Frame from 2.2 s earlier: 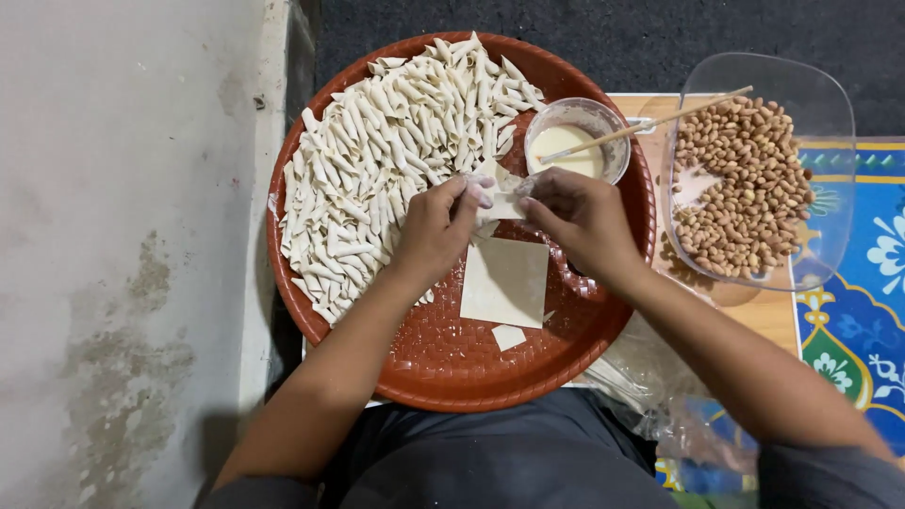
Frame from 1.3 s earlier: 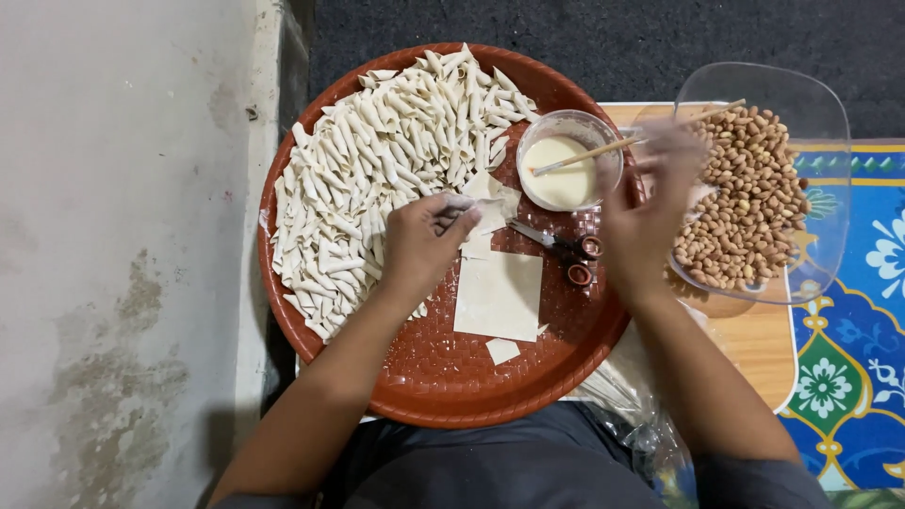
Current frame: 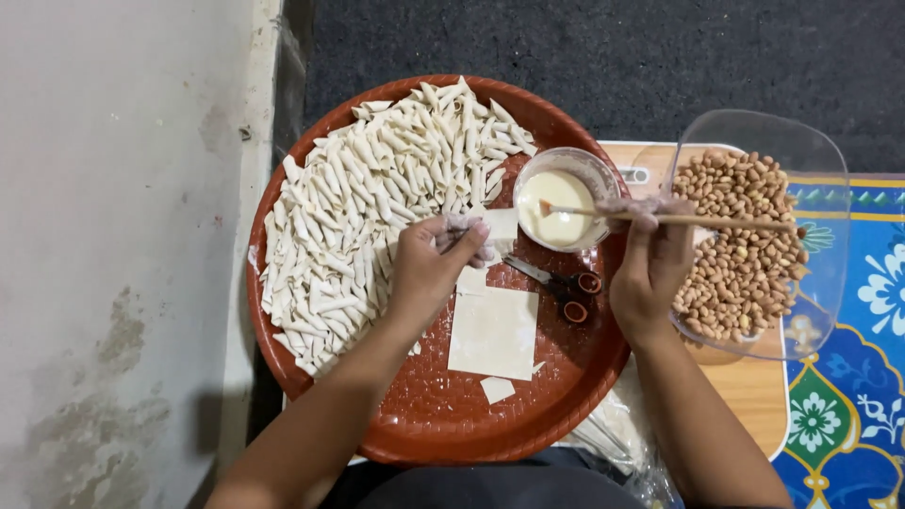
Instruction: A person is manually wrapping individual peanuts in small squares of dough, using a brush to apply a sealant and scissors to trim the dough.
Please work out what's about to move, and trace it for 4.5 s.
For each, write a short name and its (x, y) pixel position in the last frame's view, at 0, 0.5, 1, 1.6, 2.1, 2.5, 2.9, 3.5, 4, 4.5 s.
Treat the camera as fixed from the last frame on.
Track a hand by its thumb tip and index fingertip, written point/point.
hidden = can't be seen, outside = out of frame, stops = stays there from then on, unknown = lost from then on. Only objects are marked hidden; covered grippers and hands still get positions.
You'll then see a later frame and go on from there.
wooden-handled brush: (670, 219) (681, 211) (647, 243) (673, 253) (686, 246) (672, 247) (657, 252) (640, 172) stops
left hand: (483, 229)/(479, 231) (484, 231)/(481, 234) (494, 238)/(490, 240) (494, 239)/(488, 236) (491, 237)/(487, 233) (495, 238)/(489, 233) (499, 239)/(494, 234) (477, 225)/(472, 219) (507, 235)/(494, 211) (516, 239)/(505, 211)
right hand: (651, 210)/(635, 211) (684, 204)/(677, 207) (625, 231)/(652, 238) (642, 233)/(673, 242) (663, 230)/(692, 235) (653, 228)/(686, 237) (635, 235)/(665, 244) (665, 216)/(696, 170) (690, 244)/(684, 231) (650, 209)/(657, 197)

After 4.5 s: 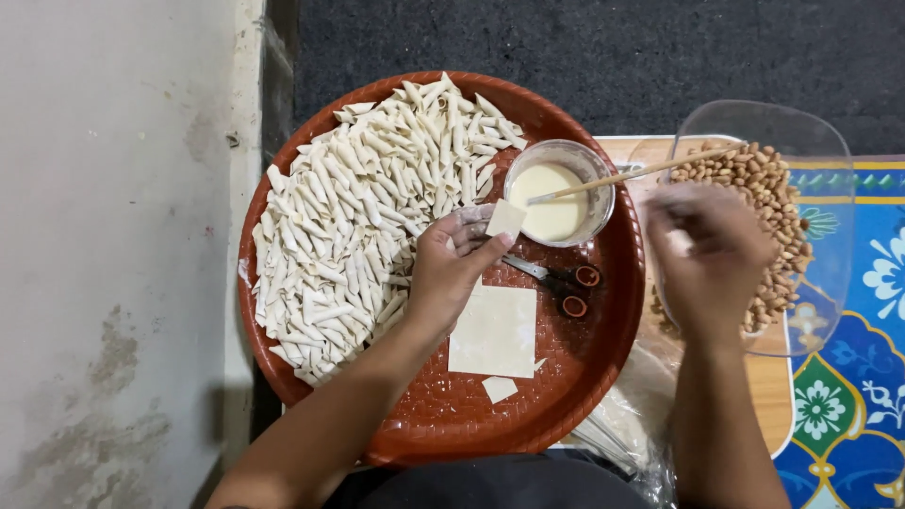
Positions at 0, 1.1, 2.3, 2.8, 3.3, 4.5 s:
small dough square: (505, 221) (527, 235) (529, 235) (530, 241) (530, 249) (529, 252)
left hand: (507, 244)/(496, 213) (512, 254)/(506, 232) (510, 254)/(514, 252) (509, 256)/(502, 270) (514, 261)/(513, 271) (516, 256)/(514, 281)
right hand: (645, 209)/(651, 198) (549, 250)/(540, 252) (553, 254)/(547, 254) (559, 253)/(550, 250) (559, 253)/(550, 256) (556, 252)/(548, 260)

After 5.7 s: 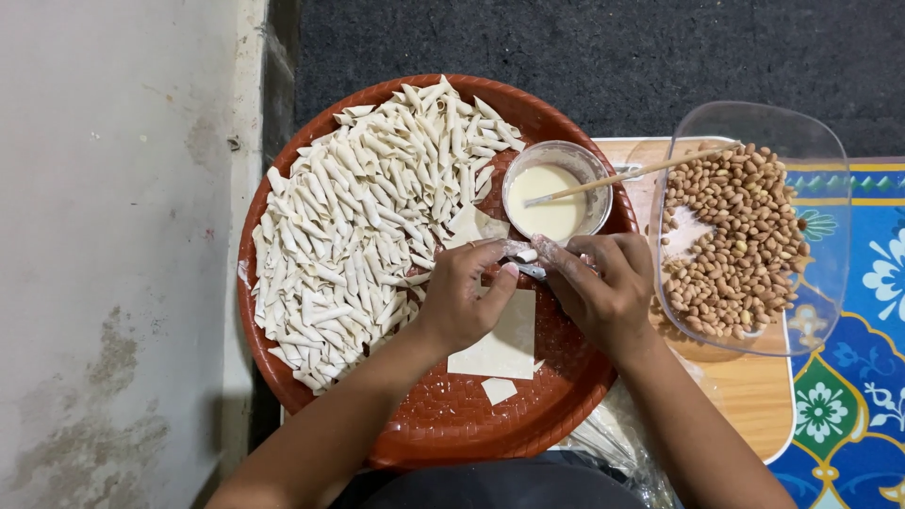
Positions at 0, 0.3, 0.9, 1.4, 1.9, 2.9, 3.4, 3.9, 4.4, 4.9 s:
wooden-handled brush: (631, 175) (631, 175) (631, 175) (631, 175) (631, 175) (671, 194) (660, 217) (665, 222) stops
small dough square: (526, 254) (524, 256) (533, 254) (526, 254) (403, 114) hidden hidden hidden hidden hidden
small dough square: hidden hidden hidden hidden (471, 227) (475, 228) (475, 232) (506, 212) (512, 219) (508, 211)
left hand: (512, 270)/(495, 295) (510, 274)/(495, 295) (525, 269)/(513, 283) (530, 260)/(510, 260) (421, 138)/(405, 136) (460, 267)/(460, 231) (469, 256)/(465, 240) (493, 218)/(484, 201) (496, 221)/(493, 219) (500, 217)/(488, 211)
right hand: (552, 252)/(551, 251) (550, 259)/(551, 255) (546, 259)/(546, 253) (558, 276)/(537, 249) (596, 225)/(626, 172) (602, 209)/(616, 198) (592, 222)/(657, 206) (601, 216)/(623, 211) (603, 212)/(625, 208) (613, 212)/(626, 211)

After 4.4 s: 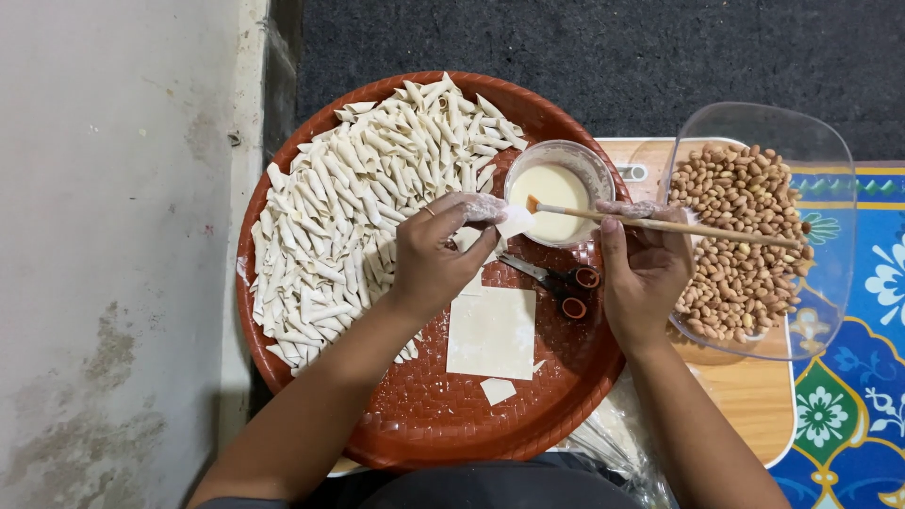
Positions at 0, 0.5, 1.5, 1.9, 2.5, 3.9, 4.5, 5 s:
wooden-handled brush: (665, 225) (669, 228) (680, 228) (688, 231) (669, 237) (674, 269) (640, 269) (670, 266)
small dough square: (515, 219) (511, 211) (507, 211) (519, 208) (508, 200) (509, 204) stops
left hand: (498, 221)/(496, 219) (503, 218)/(491, 211) (504, 219)/(492, 206) (508, 232)/(495, 220) (494, 208)/(484, 197) (499, 219)/(484, 206) stops
right hand: (605, 214)/(628, 210) (615, 214)/(629, 213) (638, 211)/(645, 214) (650, 212)/(665, 218) (633, 208)/(660, 218) (635, 235)/(662, 248) (602, 239)/(633, 250) (632, 231)/(657, 245)

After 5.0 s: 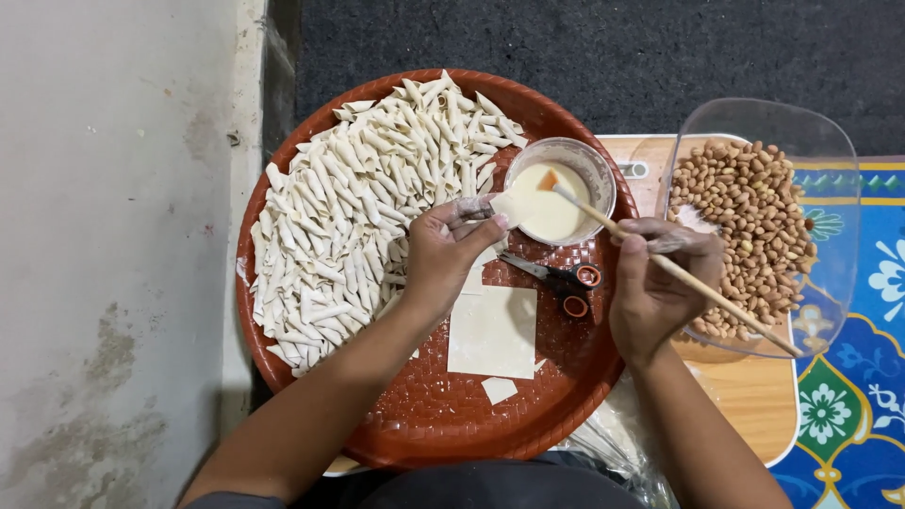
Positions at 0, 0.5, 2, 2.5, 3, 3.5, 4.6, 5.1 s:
wooden-handled brush: (670, 266) (653, 275) (639, 184) stops
small dough square: (509, 209) (510, 210) (511, 205) (530, 223) (537, 228) (541, 231) (540, 238) (541, 243)
left hand: (502, 223)/(488, 210) (503, 225)/(489, 208) (502, 227)/(495, 197) (524, 239)/(511, 215) (528, 245)/(519, 222) (530, 249)/(523, 227) (539, 256)/(530, 232) (542, 264)/(533, 240)
right hand: (631, 231)/(657, 245) (614, 244)/(642, 258) (675, 237)/(678, 235) (563, 247)/(559, 247) (553, 253)/(546, 251) (559, 251)/(551, 249) (564, 238)/(562, 244) (569, 240)/(564, 253)

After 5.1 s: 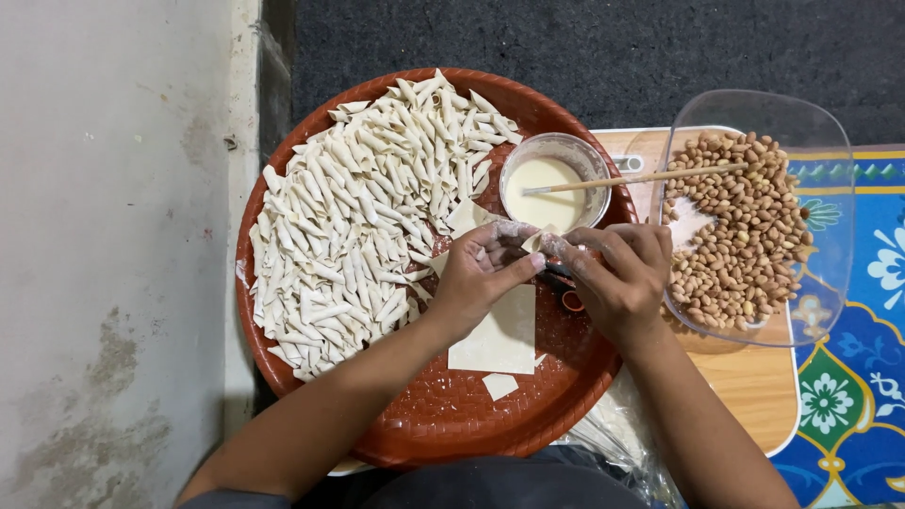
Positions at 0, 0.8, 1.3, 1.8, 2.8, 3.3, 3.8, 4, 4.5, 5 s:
small dough square: (539, 240) (536, 238) (538, 241) (547, 243) (541, 244) (532, 241) (526, 241) (525, 239) (440, 162) (442, 92)
left hand: (539, 261)/(531, 238) (540, 258)/(531, 241) (542, 264)/(532, 242) (543, 254)/(532, 247) (545, 259)/(523, 255) (537, 257)/(514, 228) (524, 249)/(515, 218) (526, 250)/(518, 218) (469, 183)/(440, 144) (413, 121)/(438, 98)
right hand: (566, 237)/(561, 250) (556, 242)/(559, 244) (556, 242)/(559, 244) (559, 240)/(562, 238) (569, 247)/(546, 242) (563, 248)/(538, 239) (578, 243)/(559, 219) (573, 253)/(553, 245) (603, 234)/(590, 218) (620, 227)/(636, 191)

